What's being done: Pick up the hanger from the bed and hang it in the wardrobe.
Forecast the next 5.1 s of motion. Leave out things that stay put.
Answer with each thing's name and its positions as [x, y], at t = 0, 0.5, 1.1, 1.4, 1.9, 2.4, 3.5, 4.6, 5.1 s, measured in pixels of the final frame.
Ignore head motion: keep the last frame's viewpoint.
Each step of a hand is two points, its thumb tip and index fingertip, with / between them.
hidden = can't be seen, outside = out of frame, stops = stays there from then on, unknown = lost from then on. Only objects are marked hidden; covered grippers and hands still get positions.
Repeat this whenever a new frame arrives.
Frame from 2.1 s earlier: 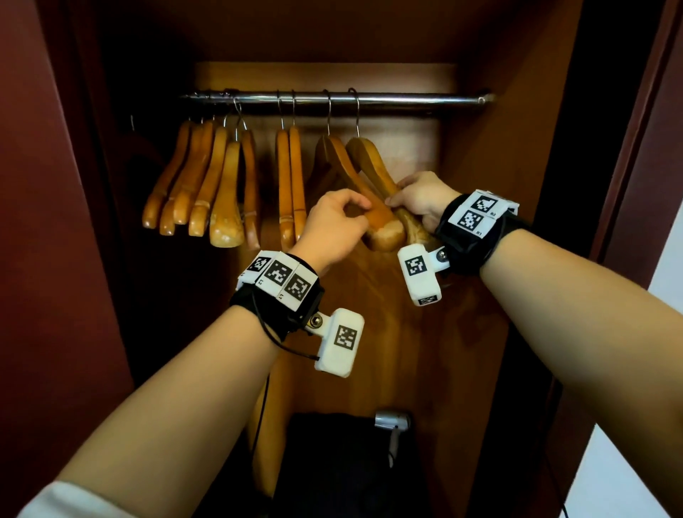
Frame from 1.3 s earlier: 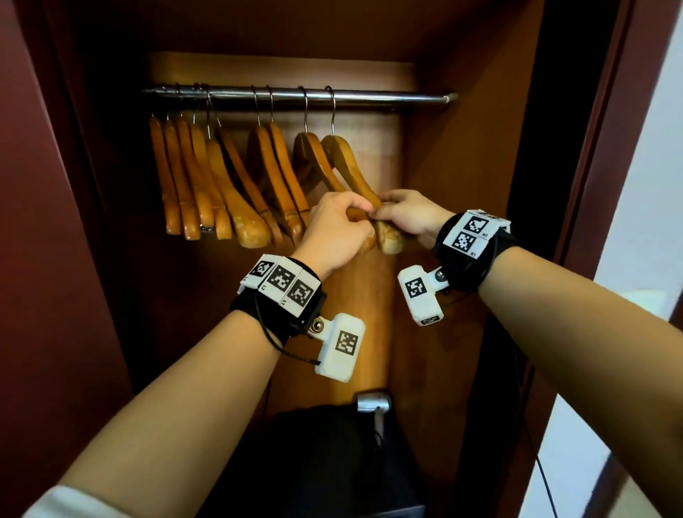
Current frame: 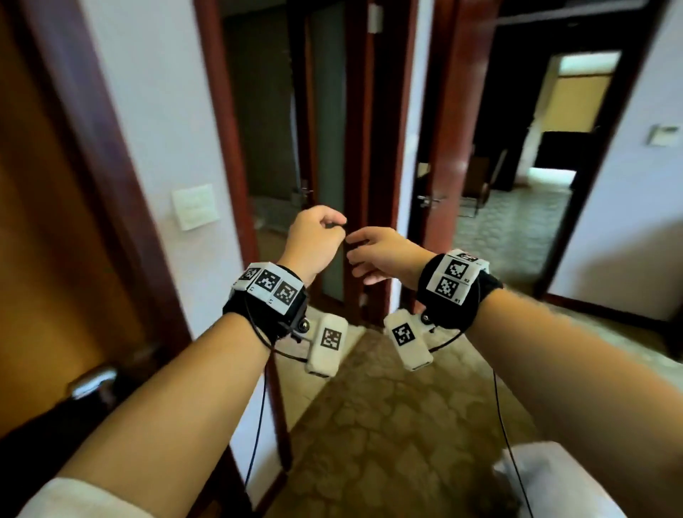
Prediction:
left hand: [341, 233]/[353, 221] [673, 316]/outside outside outside outside outside outside outside outside
right hand: [352, 258]/[348, 243] outside/[680, 331] outside outside outside outside outside outside unknown

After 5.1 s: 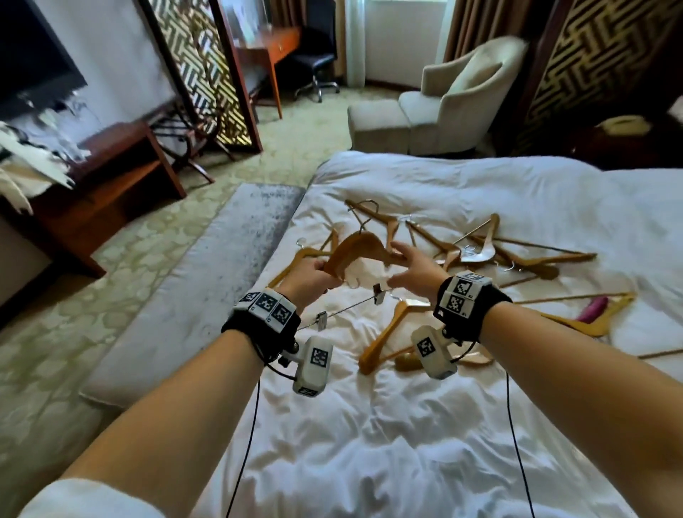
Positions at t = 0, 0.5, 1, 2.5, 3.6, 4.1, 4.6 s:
wooden hanger with metal clips: [361, 245] [377, 232] [354, 236] hidden hidden hidden hidden
left hand: [338, 286]/[342, 279] [338, 276]/[344, 269] [307, 258]/[305, 251] unknown
right hand: [386, 283]/[388, 244] [404, 275]/[410, 272] [387, 293]/[391, 294] unknown

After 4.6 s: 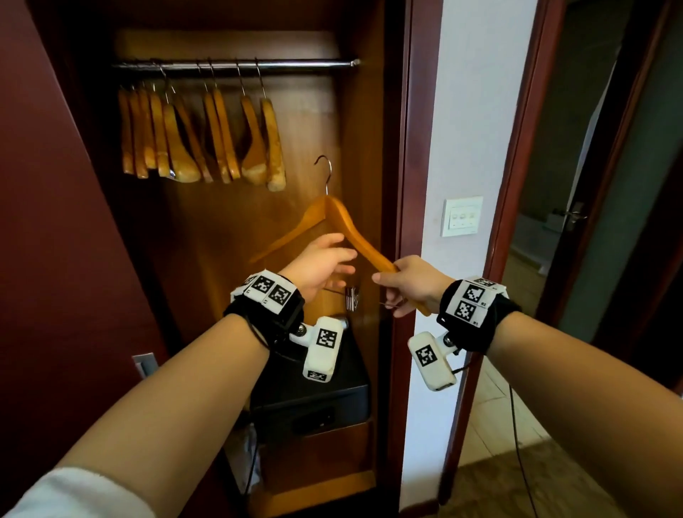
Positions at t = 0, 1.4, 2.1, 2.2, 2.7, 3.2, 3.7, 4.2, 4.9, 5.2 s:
wooden hanger with metal clips: [329, 208] [299, 94] [285, 97] [287, 97] [279, 98] [274, 102] [272, 106] [269, 111] [286, 126] hidden
left hand: [355, 250]/[347, 232] [294, 130]/[300, 120] [292, 156]/[300, 146] [294, 156]/[301, 146] [295, 152]/[306, 145] [298, 152]/[309, 146] [302, 158]/[311, 156] [316, 172]/[319, 165] [368, 242]/[380, 234] [466, 288]/[485, 281]
right hand: [372, 275]/[382, 281] [321, 146]/[323, 148] [320, 143]/[324, 145] [321, 142]/[324, 145] [310, 137]/[310, 133] [309, 143]/[303, 141] [307, 148]/[302, 141] [318, 165]/[321, 152] [382, 248]/[385, 240] [504, 306]/[507, 297]

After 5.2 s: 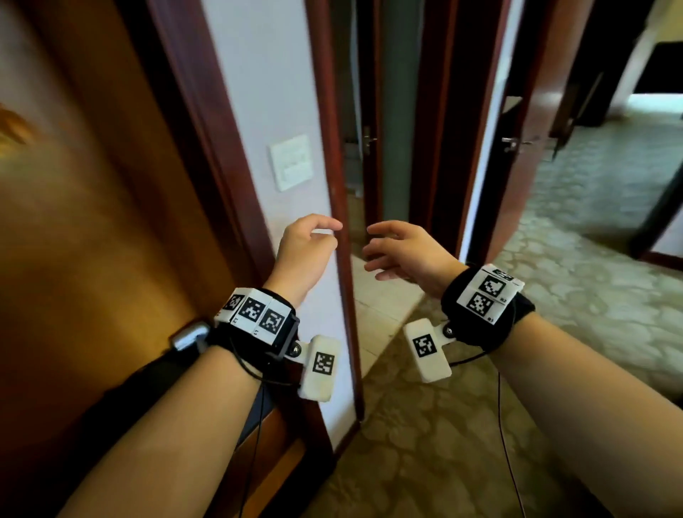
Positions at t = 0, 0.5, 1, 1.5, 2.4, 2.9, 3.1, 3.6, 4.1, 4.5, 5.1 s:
left hand: [322, 242]/[337, 226] outside outside unknown
right hand: [363, 245]/[360, 234] outside outside unknown

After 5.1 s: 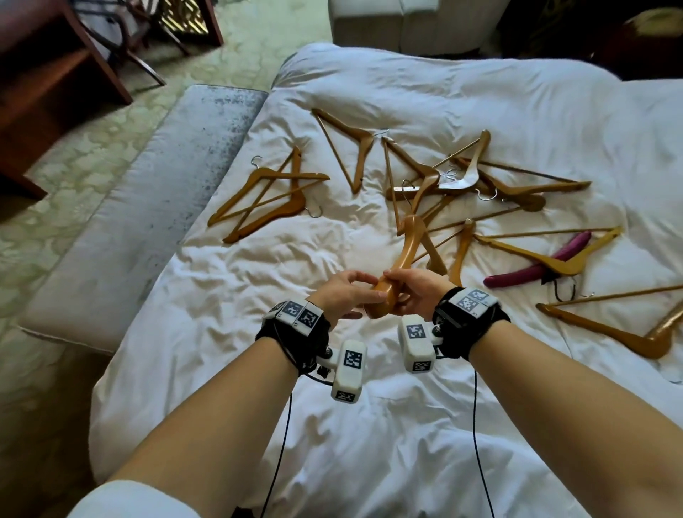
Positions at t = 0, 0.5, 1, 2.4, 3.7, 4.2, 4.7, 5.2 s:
wide wooden hanger with crossbar: [413, 230] [375, 213] [16, 241] hidden hidden hidden hidden hidden
left hand: [385, 296]/[378, 281] [324, 290]/[328, 281] [51, 323]/[76, 274] unknown
right hand: [383, 275]/[382, 282] [343, 291]/[345, 294] [94, 402]/[103, 382] unknown

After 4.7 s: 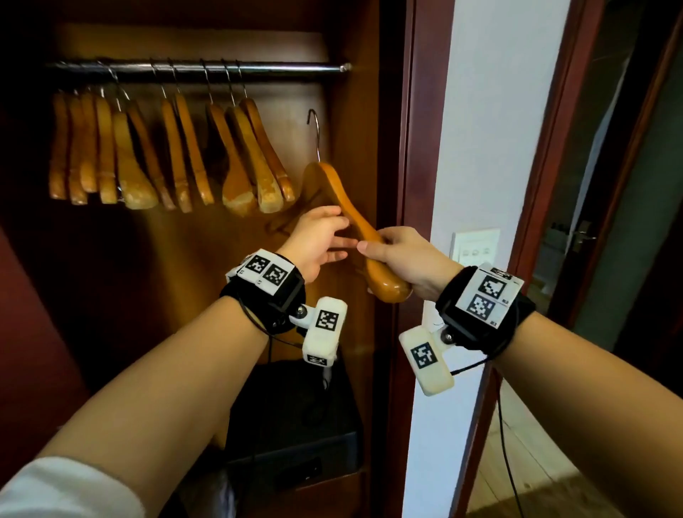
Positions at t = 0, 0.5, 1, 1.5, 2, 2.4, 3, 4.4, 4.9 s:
wooden hanger with metal clips: [259, 130] [259, 130] [259, 130] [259, 130] [259, 130] [259, 130] [250, 128] [171, 137] [182, 134]
wide wooden hanger with crossbar: [326, 178] [294, 129] [276, 109] [264, 120] [251, 123] [263, 126] [255, 130] [168, 131] [183, 132]
wide pale wooden hanger: [252, 147] [252, 147] [252, 147] [252, 147] [252, 147] [252, 147] [243, 149] [155, 151] [167, 145]
wide wooden hanger with worn tip: [228, 150] [228, 150] [228, 150] [228, 150] [228, 150] [239, 172] [227, 155] [143, 157] [156, 153]
bunch of wooden hangers: [126, 152] [126, 152] [126, 152] [126, 152] [126, 152] [126, 152] [116, 139] [55, 136] [62, 138]
left hand: [346, 218]/[341, 207] [322, 172]/[317, 158] [287, 163]/[292, 149] [284, 172]/[292, 164] [270, 177]/[279, 165] [228, 139]/[234, 129] [166, 215]/[174, 162] [108, 213]/[105, 180] [143, 210]/[140, 170]
right hand: [356, 242]/[360, 248] [323, 187]/[328, 190] [300, 155]/[315, 158] [286, 161]/[295, 165] [275, 168]/[278, 170] [274, 174]/[298, 155] [263, 181]/[270, 166] [187, 182]/[188, 165] [193, 178]/[201, 158]

